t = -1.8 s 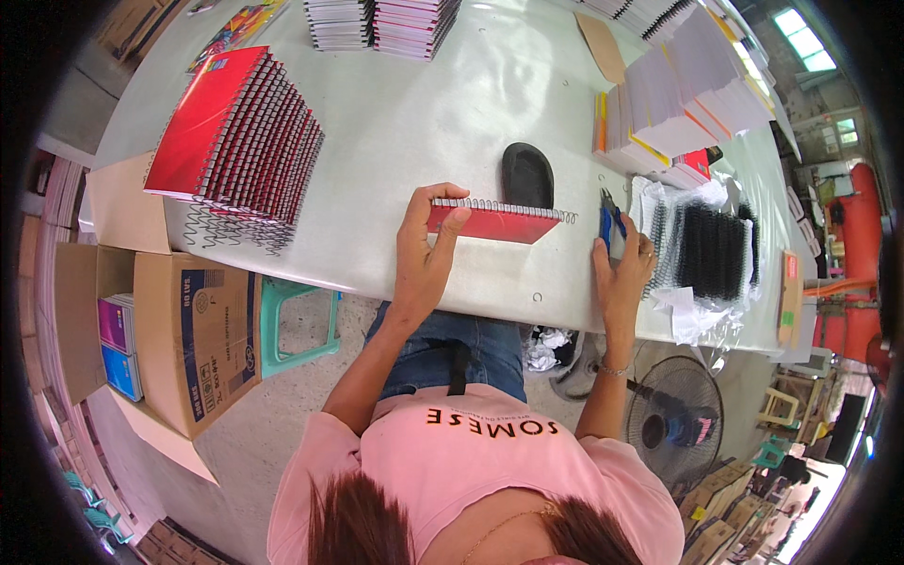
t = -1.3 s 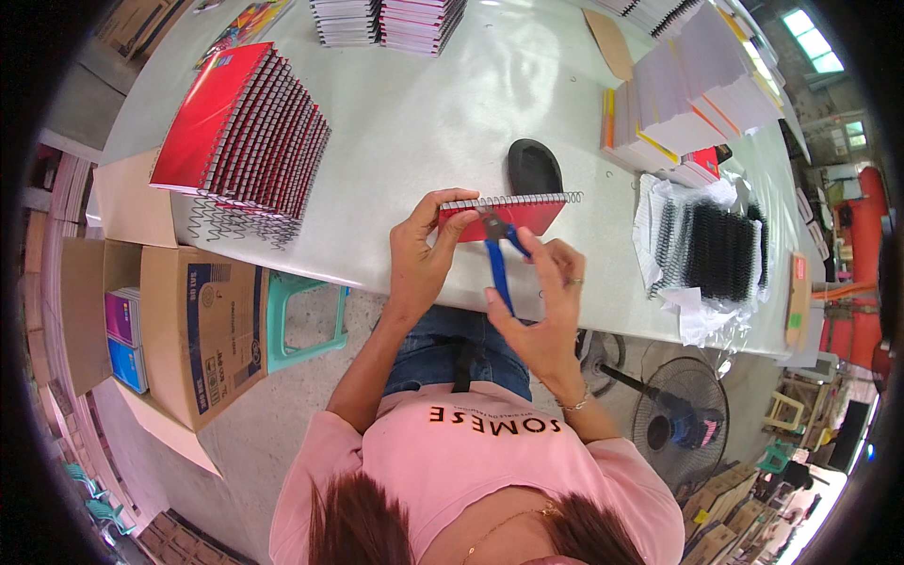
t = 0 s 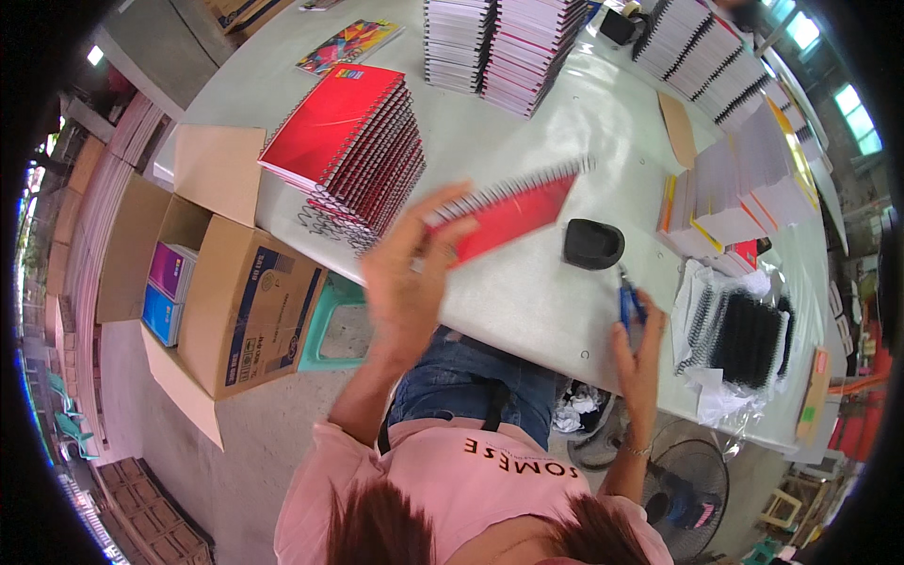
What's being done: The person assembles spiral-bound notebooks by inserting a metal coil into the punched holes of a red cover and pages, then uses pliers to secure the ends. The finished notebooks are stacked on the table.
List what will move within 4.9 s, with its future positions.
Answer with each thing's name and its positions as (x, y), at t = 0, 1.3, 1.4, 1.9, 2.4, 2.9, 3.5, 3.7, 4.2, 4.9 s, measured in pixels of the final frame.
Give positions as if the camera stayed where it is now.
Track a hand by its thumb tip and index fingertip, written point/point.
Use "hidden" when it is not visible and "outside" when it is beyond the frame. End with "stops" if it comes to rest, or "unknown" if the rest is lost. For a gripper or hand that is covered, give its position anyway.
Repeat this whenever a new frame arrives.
red spiral notebook: (501, 216) (339, 109) (336, 108) (343, 109) (333, 106) stops
red spiral notebook: (744, 253) (744, 253) (744, 253) (744, 253) (744, 253) (784, 264) (538, 259) (494, 265) (502, 272) (508, 264)
blue-handled pliers: (629, 302) (655, 297) (654, 295) (659, 303) stops
black metal coil: hidden hidden hidden hidden hidden hidden hidden hidden (729, 326) (610, 306)
left hand: (463, 220)/(455, 184) (276, 103)/(272, 108) (272, 103)/(279, 104) (267, 111)/(304, 112) (193, 191)/(227, 154) (515, 285)/(526, 267) (531, 261)/(540, 242) (500, 273)/(515, 261) (553, 301)/(530, 272) (551, 294)/(538, 262)
right hand: (619, 328)/(637, 296) (647, 315)/(668, 290) (648, 314)/(668, 290) (726, 308)/(741, 291) (759, 219)/(769, 232) (777, 276)/(782, 274) (744, 317)/(760, 311) (726, 314)/(741, 308) (743, 305)/(745, 294) (581, 304)/(584, 286)

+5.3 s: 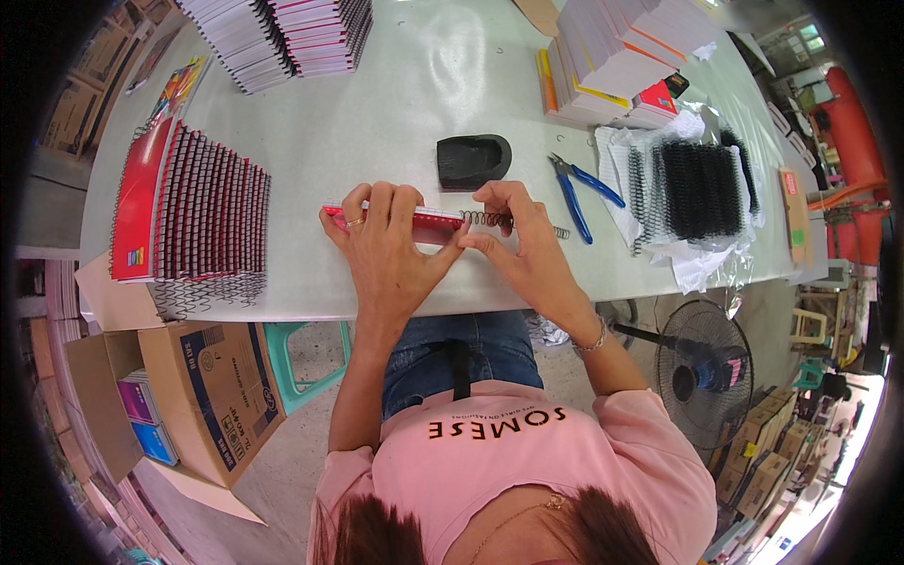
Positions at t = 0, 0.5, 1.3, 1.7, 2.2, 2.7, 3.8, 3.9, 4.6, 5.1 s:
red spiral notebook: (395, 222) (394, 222) (402, 212) (405, 221) (391, 242) (394, 242) (414, 235) stops
black rubber pad: (473, 161) (473, 161) (473, 161) (473, 161) (454, 181) (460, 229) (486, 173) stops
black metal coil: (511, 222) (517, 216) (518, 204) (513, 209) (496, 269) (494, 276) (505, 232) stops
left hand: (455, 231)/(416, 206) (448, 225)/(416, 203) (418, 216)/(364, 182) (428, 225)/(367, 194) (411, 255)/(351, 214) (419, 259)/(353, 215) (439, 239)/(372, 210) stops
right hand: (478, 226)/(476, 219) (468, 217)/(470, 205) (458, 205)/(459, 195) (448, 224)/(455, 211) (477, 202)/(482, 191) (483, 271)/(484, 251) (465, 240)/(467, 221) (462, 240)/(465, 224) (458, 234)/(455, 221) (459, 238)/(456, 220)

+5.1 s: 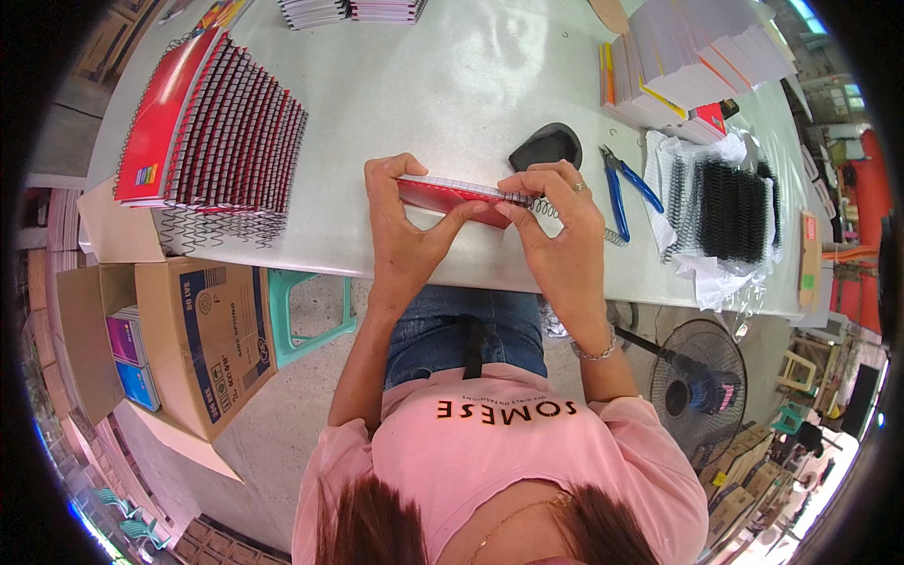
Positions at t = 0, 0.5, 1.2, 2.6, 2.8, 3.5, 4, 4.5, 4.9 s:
black rubber pad: (545, 148) (545, 148) (545, 148) (542, 160) (546, 159) (534, 166) (523, 172) (507, 207) (487, 185)
black metal coil: (551, 210) (553, 207) (550, 214) (556, 211) (560, 228) (544, 225) (534, 229) (541, 246) (525, 229)
left hand: (479, 207)/(421, 164) (479, 206)/(422, 165) (478, 206)/(422, 166) (485, 210)/(428, 163) (489, 215)/(419, 148) (491, 220)/(416, 136) (484, 224)/(420, 139) (480, 228)/(425, 148) (483, 225)/(428, 146)
right hand: (505, 209)/(507, 191) (500, 205)/(504, 185) (493, 212)/(499, 190) (545, 177)/(557, 141) (533, 190)/(545, 145) (526, 197)/(536, 166) (544, 191)/(533, 188) (522, 225)/(512, 192) (521, 211)/(499, 195)

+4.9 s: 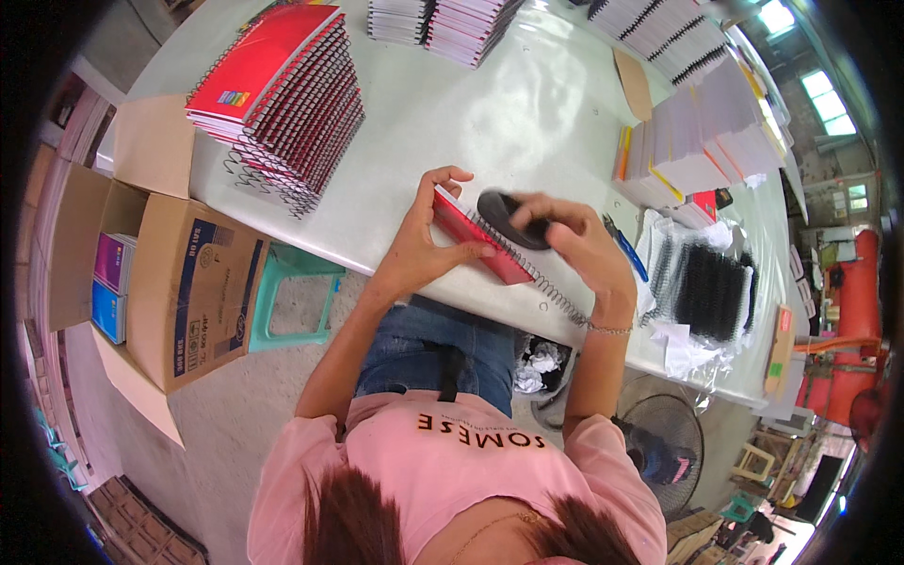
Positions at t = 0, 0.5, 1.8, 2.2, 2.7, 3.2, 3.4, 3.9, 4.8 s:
red spiral notebook: (482, 237) (483, 237) (487, 236) (496, 221) (504, 227) (508, 225) (509, 227) (315, 28) (241, 72)
blue-handled pliers: (624, 246) (624, 246) (624, 246) (624, 246) (612, 255) (485, 268) (506, 304) (617, 241) (610, 240)
black rubber pad: (513, 219) (518, 206) (508, 196) (518, 175) stops
black metal coil: (530, 268) (519, 255) (511, 234) (516, 209) (523, 210) (516, 208) (513, 206) outside (272, 68)
left hand: (494, 257)/(465, 177) (492, 254)/(466, 179) (468, 211)/(468, 171) (468, 210)/(461, 181) (469, 215)/(463, 200) (450, 232)/(459, 209) (452, 234)/(464, 210) (215, 44)/(195, 23) outside/(321, 11)
right hand: (536, 247)/(517, 232) (508, 229)/(515, 214) (502, 214)/(508, 202) (587, 220)/(618, 196) (574, 265)/(609, 238) (464, 283)/(490, 244) (492, 282)/(471, 273) (601, 242)/(615, 226) (599, 245)/(613, 226)

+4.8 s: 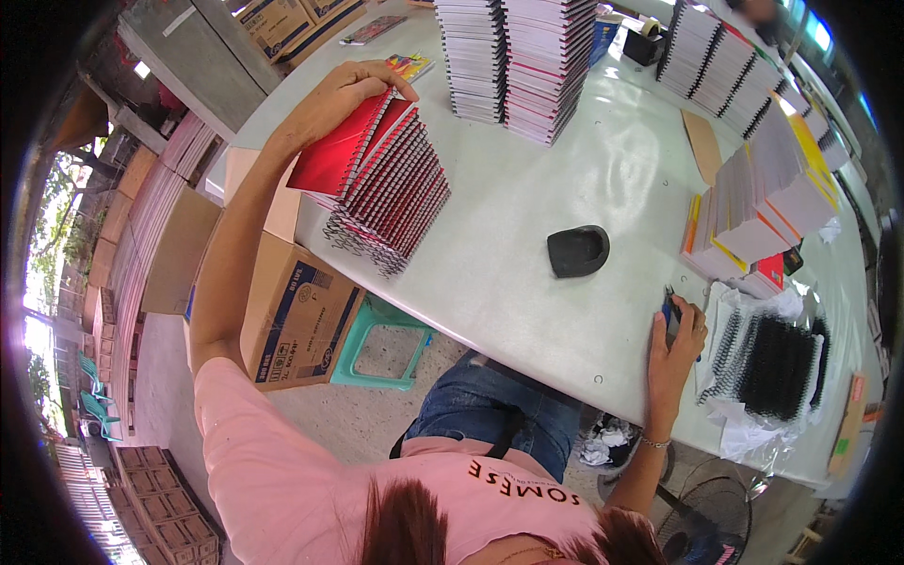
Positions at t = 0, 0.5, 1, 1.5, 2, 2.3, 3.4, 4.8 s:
red spiral notebook: (770, 270) (770, 270) (770, 270) (770, 270) (775, 256) (808, 282) (551, 309) (554, 298)
blue-handled pliers: (670, 314) (671, 313) (677, 322) (678, 330) stops
black metal coil: hidden hidden hidden hidden hidden hidden (725, 352) (618, 320)
left hand: (379, 87)/(402, 99) (400, 98)/(418, 105) (408, 102)/(412, 108) (432, 150)/(454, 140) (556, 291)/(575, 286) (616, 337)/(638, 329) (579, 340)/(566, 304) (594, 327)/(574, 294)
right hand: (662, 319)/(678, 299) (663, 318)/(678, 299) (680, 317)/(691, 302) (799, 241)/(799, 245) (776, 255)/(779, 257) (795, 296)/(802, 296) (739, 331)/(744, 317) (618, 327)/(621, 320)

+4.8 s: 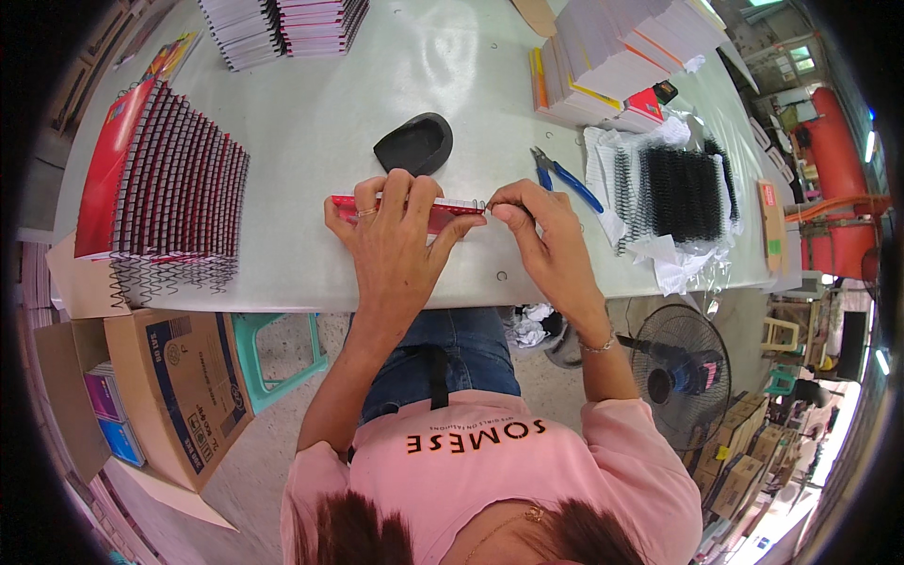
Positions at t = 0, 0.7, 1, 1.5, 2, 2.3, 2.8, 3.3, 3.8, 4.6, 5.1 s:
red spiral notebook: (410, 213) (392, 217) (382, 216) (383, 217) (381, 213) (382, 208) (383, 206) (384, 199) (377, 204) (379, 198) (383, 196)
black rubber pad: (414, 145) (414, 145) (416, 148) (484, 207) (474, 196) (450, 191) (431, 170) (432, 155) (423, 161) (417, 175) (414, 169)
black metal coil: (494, 206) (466, 212) (484, 235) (488, 238) (483, 224) (464, 243) (463, 229) (460, 213) (457, 217) (458, 209) (457, 193)
left hand: (470, 224)/(430, 199) (437, 225)/(368, 193) (418, 231)/(349, 194) (415, 227)/(349, 186) (409, 225)/(345, 183) (406, 223)/(342, 176) (402, 214)/(346, 170) (400, 210)/(347, 166) (393, 209)/(333, 143) (382, 192)/(334, 159) (378, 193)/(333, 159)
right hand: (499, 214)/(499, 205) (465, 212)/(457, 203) (418, 196)/(423, 143) (516, 217)/(481, 212) (487, 219)/(470, 208) (466, 202)/(457, 198) (433, 188)/(435, 182) (431, 183)/(436, 172) (428, 165)/(426, 171) (422, 157)/(416, 172) (424, 152)/(417, 169)

